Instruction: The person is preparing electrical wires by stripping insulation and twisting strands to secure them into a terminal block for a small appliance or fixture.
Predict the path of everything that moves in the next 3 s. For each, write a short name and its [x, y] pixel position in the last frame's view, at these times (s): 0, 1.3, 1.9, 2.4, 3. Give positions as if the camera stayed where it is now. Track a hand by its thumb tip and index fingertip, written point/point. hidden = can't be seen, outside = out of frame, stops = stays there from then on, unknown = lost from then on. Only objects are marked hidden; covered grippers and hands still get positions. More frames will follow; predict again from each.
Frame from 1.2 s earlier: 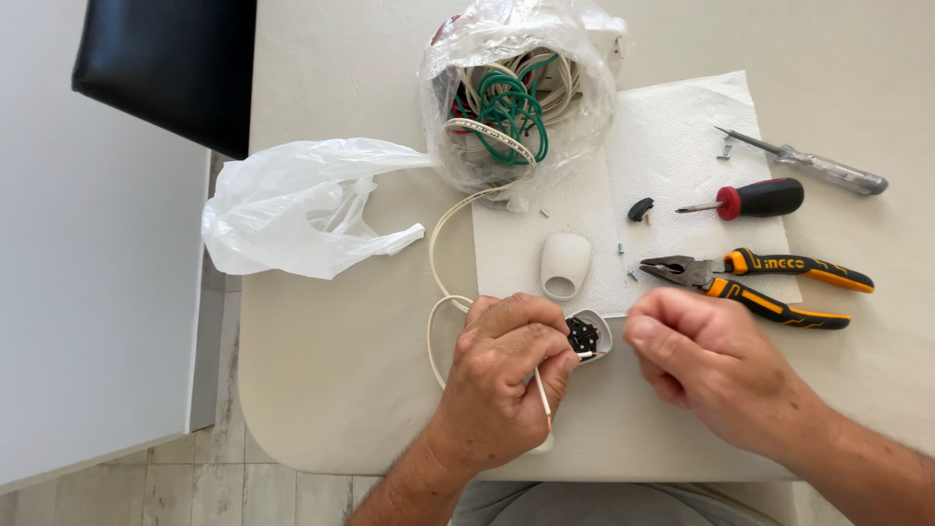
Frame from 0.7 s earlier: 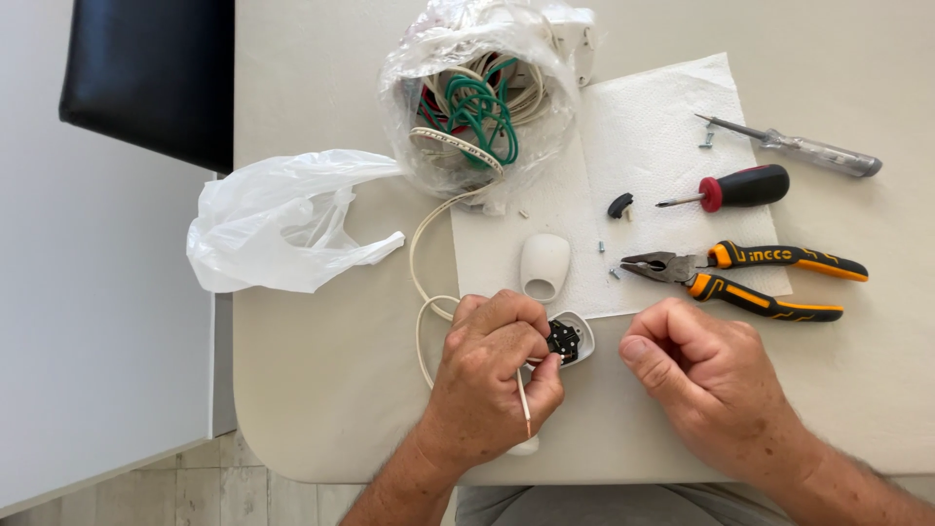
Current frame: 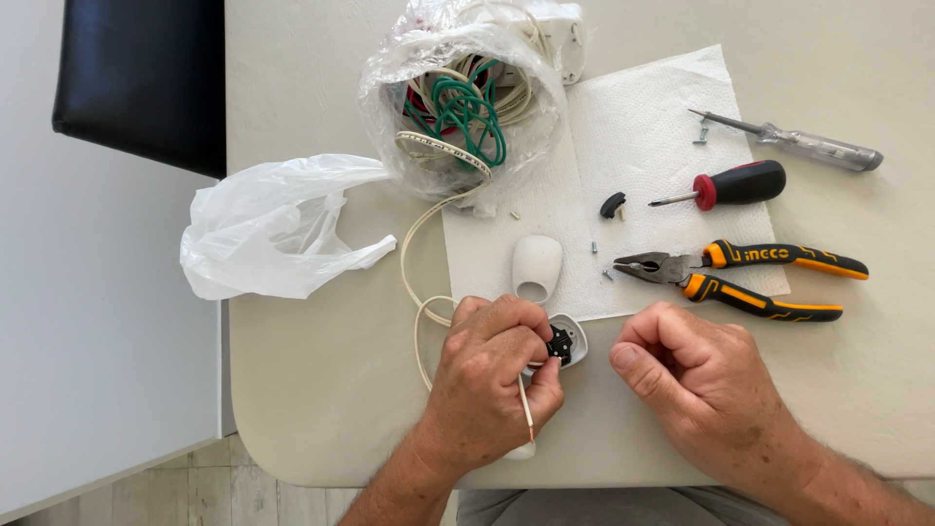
right hand: [620, 351]/[633, 368] [586, 390]/[573, 320] [573, 381]/[560, 308] [573, 376]/[561, 322] [578, 371]/[574, 330]

